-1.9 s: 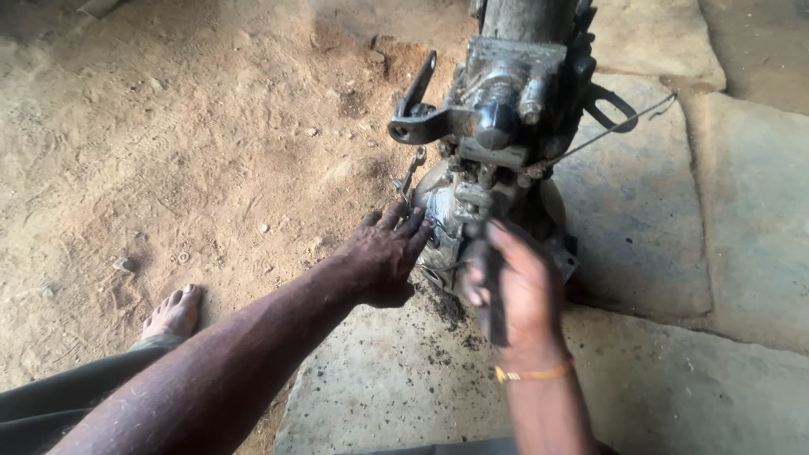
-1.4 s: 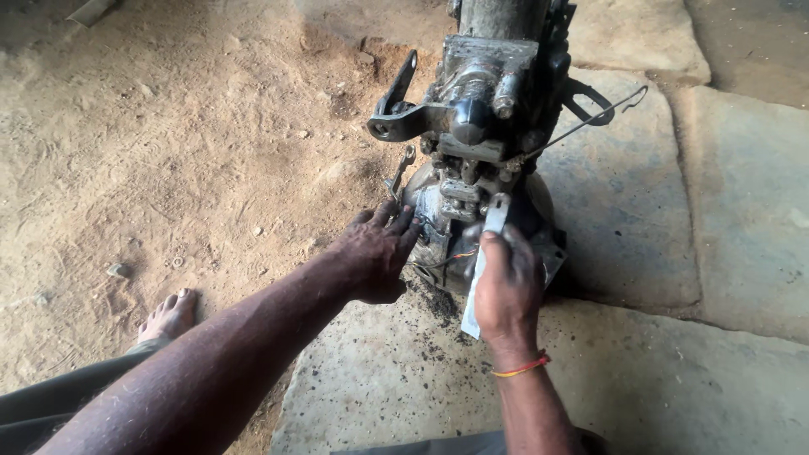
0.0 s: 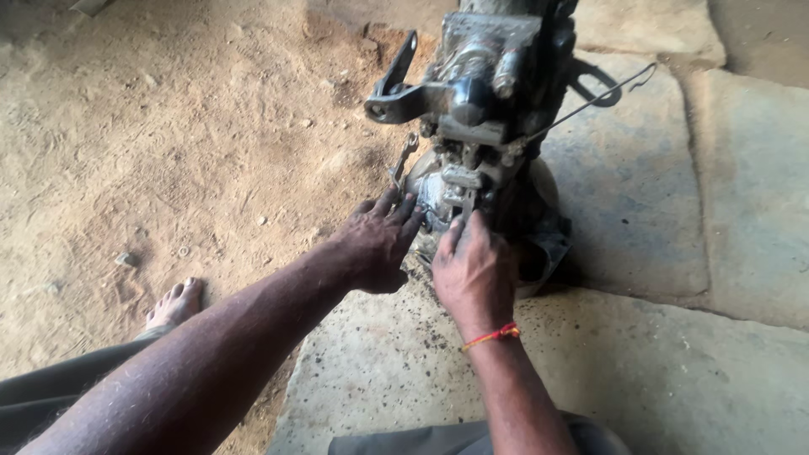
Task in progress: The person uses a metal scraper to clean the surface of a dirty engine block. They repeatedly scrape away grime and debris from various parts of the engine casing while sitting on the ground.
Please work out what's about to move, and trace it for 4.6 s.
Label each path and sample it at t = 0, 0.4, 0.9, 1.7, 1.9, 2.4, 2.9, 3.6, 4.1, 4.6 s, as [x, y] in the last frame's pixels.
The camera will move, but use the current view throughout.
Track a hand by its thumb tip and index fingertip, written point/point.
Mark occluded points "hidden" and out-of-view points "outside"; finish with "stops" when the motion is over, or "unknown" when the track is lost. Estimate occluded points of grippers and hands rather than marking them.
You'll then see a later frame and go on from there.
flat metal scraper blade: [465, 234] [469, 240] [469, 231] [458, 243] [465, 266] [460, 260] [455, 247] [462, 275] [452, 249] [443, 255]
right hand: [456, 221]/[460, 229] [460, 217]/[452, 240] [464, 206]/[454, 241] [443, 231]/[432, 247] [444, 240]/[442, 251] [457, 231]/[441, 234] [446, 219]/[444, 224] [459, 249]/[441, 253] [448, 236]/[444, 221] [437, 234]/[435, 216]

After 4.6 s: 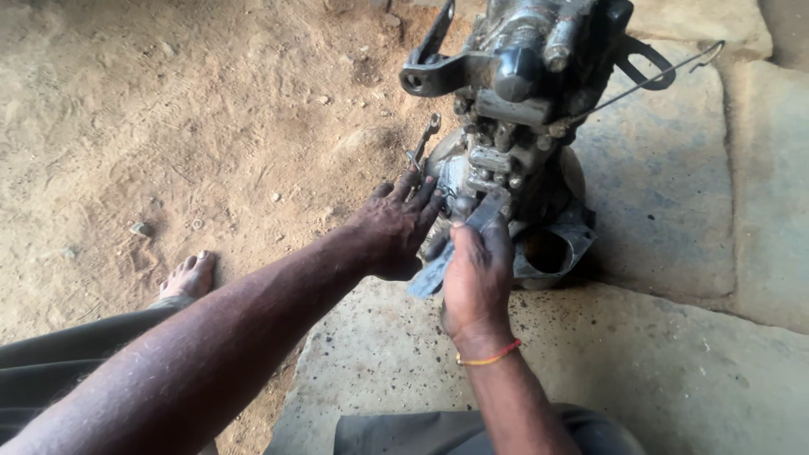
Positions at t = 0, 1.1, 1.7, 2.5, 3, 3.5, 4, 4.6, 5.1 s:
flat metal scraper blade: [460, 243] [526, 228] [522, 214] [515, 216] [514, 212] [504, 245] [477, 263] [617, 215] [579, 187]
right hand: [455, 221]/[453, 202] [519, 215]/[529, 197] [515, 202]/[518, 204] [504, 213]/[503, 219] [512, 202]/[502, 212] [519, 208]/[496, 211] [475, 214]/[462, 228] [619, 203]/[619, 186] [572, 188]/[585, 180]

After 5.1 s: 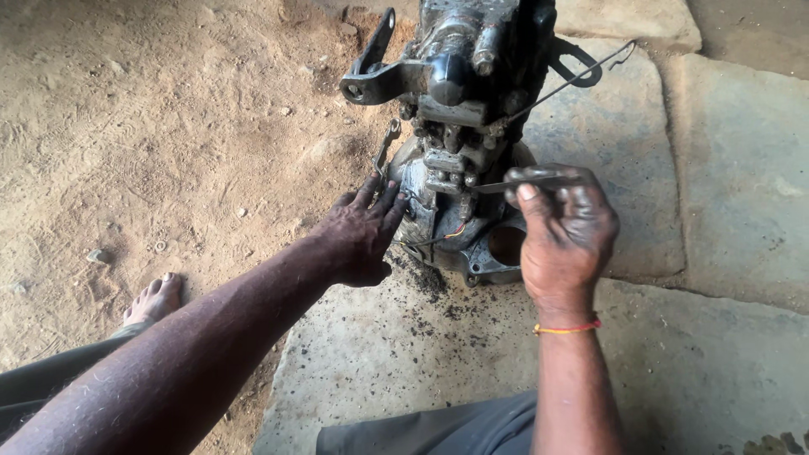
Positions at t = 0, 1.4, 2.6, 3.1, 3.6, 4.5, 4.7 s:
flat metal scraper blade: [528, 183] [518, 207] [511, 194] [507, 227] [546, 221] [540, 212] [576, 217]
right hand: [522, 185]/[532, 176] [494, 211]/[498, 212] [483, 202]/[485, 197] [496, 211]/[481, 218] [521, 205]/[506, 208] [519, 189]/[510, 193] [551, 198]/[536, 199]

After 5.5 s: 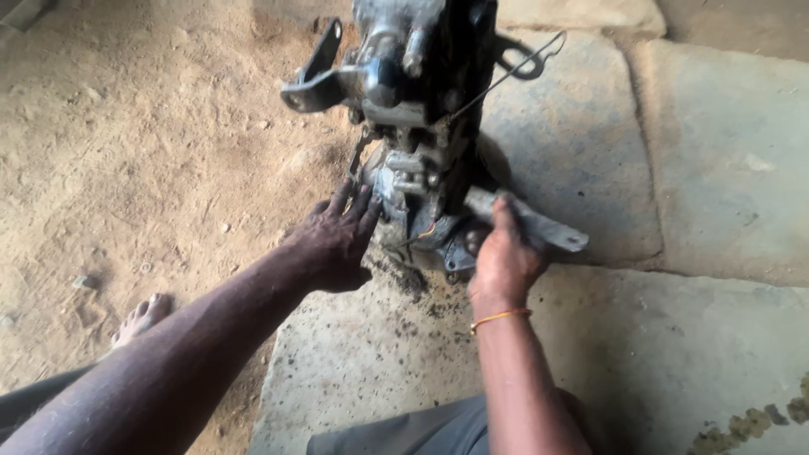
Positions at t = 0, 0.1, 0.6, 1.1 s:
flat metal scraper blade: [527, 220] [510, 223] [555, 203] [536, 200]
right hand: [496, 205]/[500, 202] [495, 198]/[508, 192] [524, 188]/[525, 186] [510, 172]/[511, 171]

